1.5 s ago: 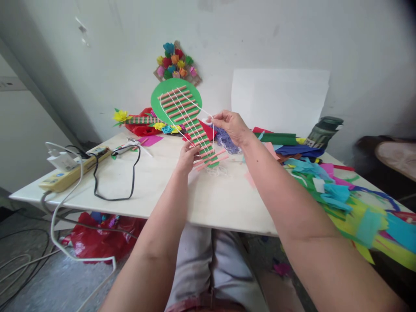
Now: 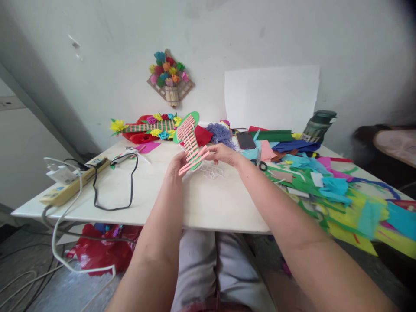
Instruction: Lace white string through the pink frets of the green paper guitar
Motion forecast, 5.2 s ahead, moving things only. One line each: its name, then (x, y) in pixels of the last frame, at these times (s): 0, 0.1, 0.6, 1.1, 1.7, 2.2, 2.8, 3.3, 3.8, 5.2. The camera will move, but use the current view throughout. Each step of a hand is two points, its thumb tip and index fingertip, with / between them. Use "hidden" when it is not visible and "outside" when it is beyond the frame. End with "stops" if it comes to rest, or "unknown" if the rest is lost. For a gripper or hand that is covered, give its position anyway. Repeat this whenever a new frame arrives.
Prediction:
green paper guitar with pink frets: (189, 140) (190, 141) (192, 141) (189, 143) (189, 144) (186, 142) (192, 135) (206, 130) (232, 111) (247, 124)
white string: (209, 158) (209, 156) (211, 144) (206, 158) (204, 162) (204, 163) (218, 144) (220, 140) (240, 128) (202, 128)
left hand: (189, 152)/(194, 147) (189, 153)/(194, 148) (189, 154)/(194, 149) (188, 153)/(191, 148) (189, 153)/(192, 147) (188, 151)/(193, 143) (198, 156)/(200, 147) (206, 160)/(210, 151) (212, 157)/(216, 148) (180, 144)/(183, 146)
right hand: (205, 158)/(202, 157) (204, 154)/(205, 155) (214, 141)/(213, 141) (205, 157)/(206, 158) (201, 164)/(203, 164) (203, 167)/(204, 167) (223, 148)/(220, 146) (223, 137)/(220, 135) (226, 135)/(229, 136) (239, 135)/(246, 139)

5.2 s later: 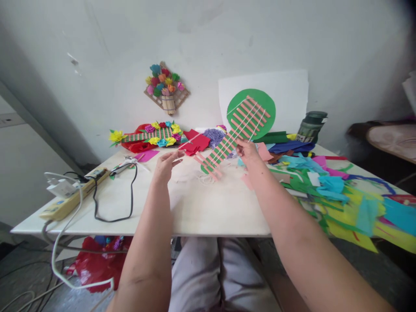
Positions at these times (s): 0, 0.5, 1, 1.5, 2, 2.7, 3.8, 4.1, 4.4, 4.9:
green paper guitar with pink frets: (242, 128) (251, 130) (247, 133) (238, 136) (233, 137) (232, 137) (217, 142) (218, 144) (221, 145) (219, 147)
white string: (198, 135) (229, 149) (233, 150) (232, 152) (230, 153) (230, 153) (248, 145) (247, 154) (242, 147) (249, 142)
left hand: (178, 152)/(181, 153) (201, 173)/(202, 180) (193, 160)/(191, 158) (187, 150)/(185, 149) (183, 151)/(190, 154) (190, 155)/(191, 157) (180, 154)/(180, 157) stops
right hand: (235, 140)/(241, 143) (238, 134)/(239, 139) (234, 139)/(233, 142) (227, 143)/(229, 146) (224, 144)/(226, 148) (224, 144)/(226, 148) (253, 142)/(253, 144) (254, 144)/(258, 142) (242, 144)/(242, 144) (250, 142)/(249, 139)

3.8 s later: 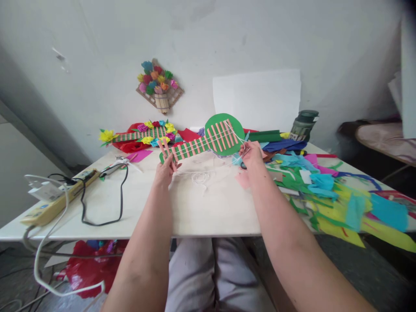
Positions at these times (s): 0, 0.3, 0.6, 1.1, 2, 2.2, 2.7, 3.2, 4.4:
green paper guitar with pink frets: (210, 141) (211, 143) (214, 144) (213, 147) (213, 144) (212, 146) (214, 146) (209, 140) (202, 138)
white string: (242, 144) (241, 153) (236, 146) (242, 141) (240, 139) (239, 141) (222, 143) (204, 152) (218, 148)
right hand: (247, 141)/(246, 143) (248, 143)/(251, 141) (236, 143)/(236, 143) (244, 141)/(242, 138) (241, 135)/(239, 138) (240, 136)/(239, 138) (227, 137)/(227, 137) (198, 152)/(197, 151) (219, 142)/(215, 145)

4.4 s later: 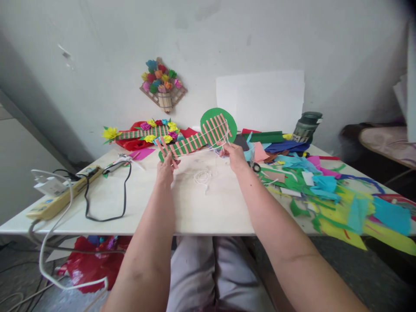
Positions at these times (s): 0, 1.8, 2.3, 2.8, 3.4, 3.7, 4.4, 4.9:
green paper guitar with pink frets: (205, 137) (213, 137) (211, 135) (210, 137) (218, 138) (224, 139) (224, 140) (224, 144)
white string: (221, 147) (230, 152) (229, 153) (219, 150) (205, 156) (201, 159) (195, 163) (202, 157)
left hand: (171, 152)/(172, 153) (172, 151)/(173, 152) (170, 151)/(172, 153) (173, 151)/(174, 154) (177, 151)/(178, 154) (184, 153)/(186, 154) (188, 154)/(191, 157) (189, 153)/(190, 156)
right hand: (222, 142)/(219, 145) (231, 149)/(235, 147) (229, 149)/(231, 153) (220, 148)/(218, 151) (203, 156)/(203, 159) (200, 158)/(199, 159) (197, 161)/(196, 161) (201, 155)/(201, 157)

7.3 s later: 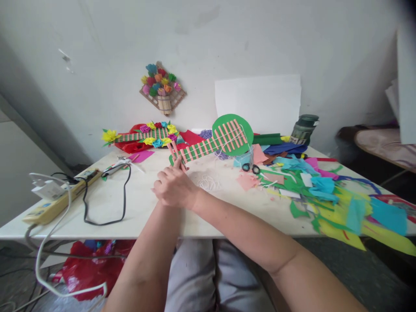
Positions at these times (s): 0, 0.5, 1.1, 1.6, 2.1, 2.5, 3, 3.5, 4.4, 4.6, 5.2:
green paper guitar with pink frets: (218, 142) (219, 144) (214, 153) (209, 129) (193, 135) (189, 138) (183, 144) (183, 146) (182, 147) (183, 146) (189, 144)
white string: (195, 163) (205, 160) (210, 167) (195, 150) (187, 156) (193, 153) (189, 155) (188, 155) (193, 157) (194, 158) (186, 154)
left hand: (181, 163)/(181, 171) (179, 155)/(179, 160) (166, 157)/(165, 157) (184, 153)/(181, 153) (204, 160)/(197, 160) (198, 152)/(198, 154) (189, 153)/(190, 154) (187, 153)/(189, 154) (198, 158)/(196, 158) (201, 160)/(199, 160) (189, 156)/(187, 156)
right hand: (158, 187)/(159, 188) (222, 140)/(222, 135) (246, 150)/(245, 147) (231, 144)/(232, 142) (216, 149)/(215, 148) (212, 151)/(211, 151) (208, 156)/(205, 153) (208, 156)/(205, 153) (208, 156)/(207, 155) (209, 155)/(208, 154) (213, 153)/(212, 153)

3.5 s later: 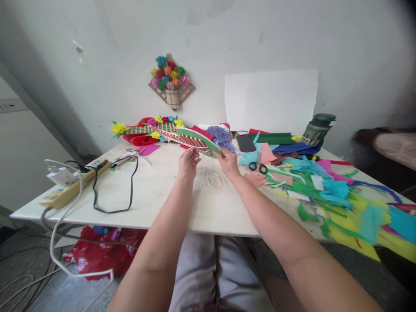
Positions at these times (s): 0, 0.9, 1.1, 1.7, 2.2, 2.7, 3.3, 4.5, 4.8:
green paper guitar with pink frets: (190, 140) (189, 141) (190, 141) (196, 139) (206, 135) (203, 137) (202, 136) (210, 141) (207, 142)
white string: (195, 150) (199, 153) (201, 153) (193, 149) (183, 144) (222, 152) (188, 155) (194, 163) (195, 160)
left hand: (194, 148)/(195, 149) (205, 154)/(203, 154) (208, 155)/(206, 156) (196, 151)/(193, 151) (187, 151)/(188, 146) (224, 163)/(232, 159) (184, 153)/(181, 152) (169, 154)/(166, 155) (174, 148)/(171, 148)
right hand: (215, 152)/(212, 149) (215, 152)/(214, 151) (216, 151)/(214, 150) (220, 149)/(219, 149) (227, 146)/(226, 148) (225, 147)/(224, 151) (227, 147)/(225, 147) (240, 146)/(237, 143) (235, 148)/(234, 146)

